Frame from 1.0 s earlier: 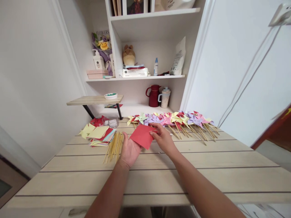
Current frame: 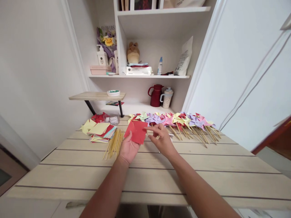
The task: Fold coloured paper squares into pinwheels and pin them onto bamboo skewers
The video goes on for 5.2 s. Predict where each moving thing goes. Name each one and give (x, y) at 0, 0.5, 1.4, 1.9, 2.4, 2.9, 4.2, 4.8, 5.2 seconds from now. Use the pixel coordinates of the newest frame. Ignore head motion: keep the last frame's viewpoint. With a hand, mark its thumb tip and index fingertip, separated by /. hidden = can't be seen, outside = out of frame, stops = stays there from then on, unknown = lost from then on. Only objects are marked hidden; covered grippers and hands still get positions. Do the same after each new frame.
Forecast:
red paper square (pinwheel): (136, 132) (138, 132) (139, 132) (137, 133) (147, 142) (145, 138) (136, 133) stops
left hand: (132, 131)/(136, 126) (135, 131)/(141, 128) (138, 131)/(142, 125) (139, 134)/(137, 130) (147, 139)/(145, 138) (142, 135)/(144, 131) (136, 135)/(137, 132) (142, 137)/(141, 134) (142, 137)/(142, 135)
right hand: (151, 135)/(145, 129) (146, 136)/(145, 135) (146, 135)/(146, 137) (147, 133)/(148, 130) (148, 135)/(149, 132) (149, 132)/(150, 135) (143, 137)/(142, 140) (144, 136)/(145, 140) (143, 137)/(144, 142)

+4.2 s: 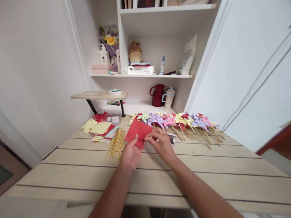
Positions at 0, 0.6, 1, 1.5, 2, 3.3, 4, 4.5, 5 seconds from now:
red paper square (pinwheel): (139, 133) (140, 134) (140, 134) (146, 138) (147, 140) (149, 136) stops
left hand: (139, 135)/(139, 132) (144, 137)/(144, 134) (145, 137)/(145, 135) (144, 141)/(145, 139) (146, 143)/(147, 138) (133, 130)/(143, 131) (147, 137)/(148, 136) (145, 135)/(146, 139) (145, 137)/(143, 147)
right hand: (146, 137)/(145, 140) (147, 136)/(148, 140) (146, 137)/(147, 142) (151, 134)/(153, 119) (149, 138)/(148, 140) (150, 136)/(148, 138) (149, 137)/(149, 138) (149, 138)/(148, 139) (148, 144)/(145, 141)

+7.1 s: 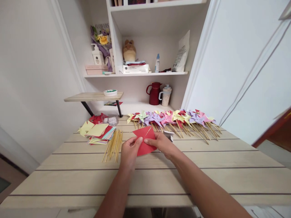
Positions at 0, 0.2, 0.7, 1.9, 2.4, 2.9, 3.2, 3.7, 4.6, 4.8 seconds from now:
red paper square (pinwheel): (145, 140) (144, 140) (129, 137) (133, 136) (134, 134) stops
left hand: (144, 138)/(142, 138) (144, 138)/(143, 138) (127, 136)/(127, 135) (131, 134)/(132, 135) (134, 135)/(135, 137) (134, 135)/(135, 137) (135, 135)/(135, 137) (136, 134)/(137, 136) (138, 135)/(138, 134) (135, 135)/(135, 135)
right hand: (144, 140)/(142, 140) (144, 140)/(142, 140) (142, 144)/(135, 130) (141, 144)/(134, 139) (139, 140)/(139, 143) (138, 141)/(138, 142) (139, 139)/(140, 142) (140, 138)/(143, 142) (140, 138)/(145, 143) (140, 138)/(143, 139)

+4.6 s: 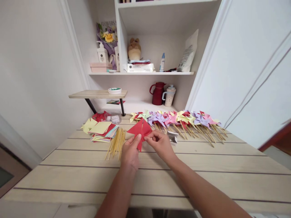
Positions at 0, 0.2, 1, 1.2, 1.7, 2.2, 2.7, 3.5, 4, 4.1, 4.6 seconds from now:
red paper square (pinwheel): (140, 132) (138, 133) (150, 136) (150, 136) (150, 134) (146, 138) (136, 136) (136, 136) (138, 134) stops
left hand: (143, 134)/(143, 133) (140, 134)/(139, 133) (146, 139)/(150, 140) (149, 138)/(149, 136) (150, 135)/(146, 130) (149, 136)/(146, 138) (136, 134)/(134, 136) (136, 134)/(135, 137) (139, 135)/(138, 138) stops
right hand: (145, 137)/(149, 142) (145, 137)/(147, 138) (150, 138)/(147, 136) (150, 140)/(149, 141) (150, 136)/(150, 135) (147, 139)/(147, 139) (152, 134)/(152, 124) (143, 141)/(143, 144) (145, 138)/(148, 142) stops

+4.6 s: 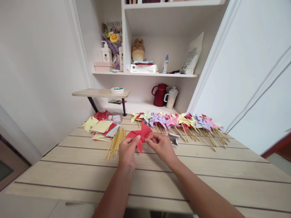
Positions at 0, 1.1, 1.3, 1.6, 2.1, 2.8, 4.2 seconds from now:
red paper square (pinwheel): (140, 135) (151, 140) (150, 140) (151, 136) (149, 136) (145, 138) (144, 138)
left hand: (141, 135)/(139, 138) (147, 139)/(150, 140) (147, 139)/(149, 140) (140, 132)/(128, 123) (150, 138)/(148, 136) (145, 137)/(144, 140) (145, 137)/(144, 138)
right hand: (146, 139)/(149, 144) (149, 140)/(148, 140) (149, 140)/(149, 142) (148, 138)/(147, 137) (148, 137)/(147, 138) (145, 140)/(147, 139) (151, 133)/(150, 133)

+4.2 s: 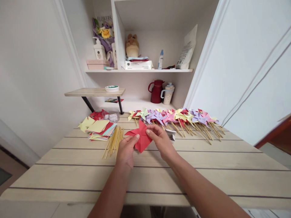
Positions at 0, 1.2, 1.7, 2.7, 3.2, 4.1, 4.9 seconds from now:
red paper square (pinwheel): (140, 136) (134, 133) (136, 132) (137, 132) (138, 132) (139, 132) (141, 132)
left hand: (141, 135)/(140, 135) (135, 132)/(134, 134) (137, 133)/(136, 135) (138, 133)/(137, 135) (139, 133)/(137, 134) (140, 133)/(139, 134) (142, 134)/(141, 136)
right hand: (147, 131)/(147, 130) (139, 138)/(139, 141) (141, 136)/(143, 140) (141, 138)/(145, 142) (141, 136)/(145, 122) (141, 135)/(144, 138) (143, 134)/(144, 137)

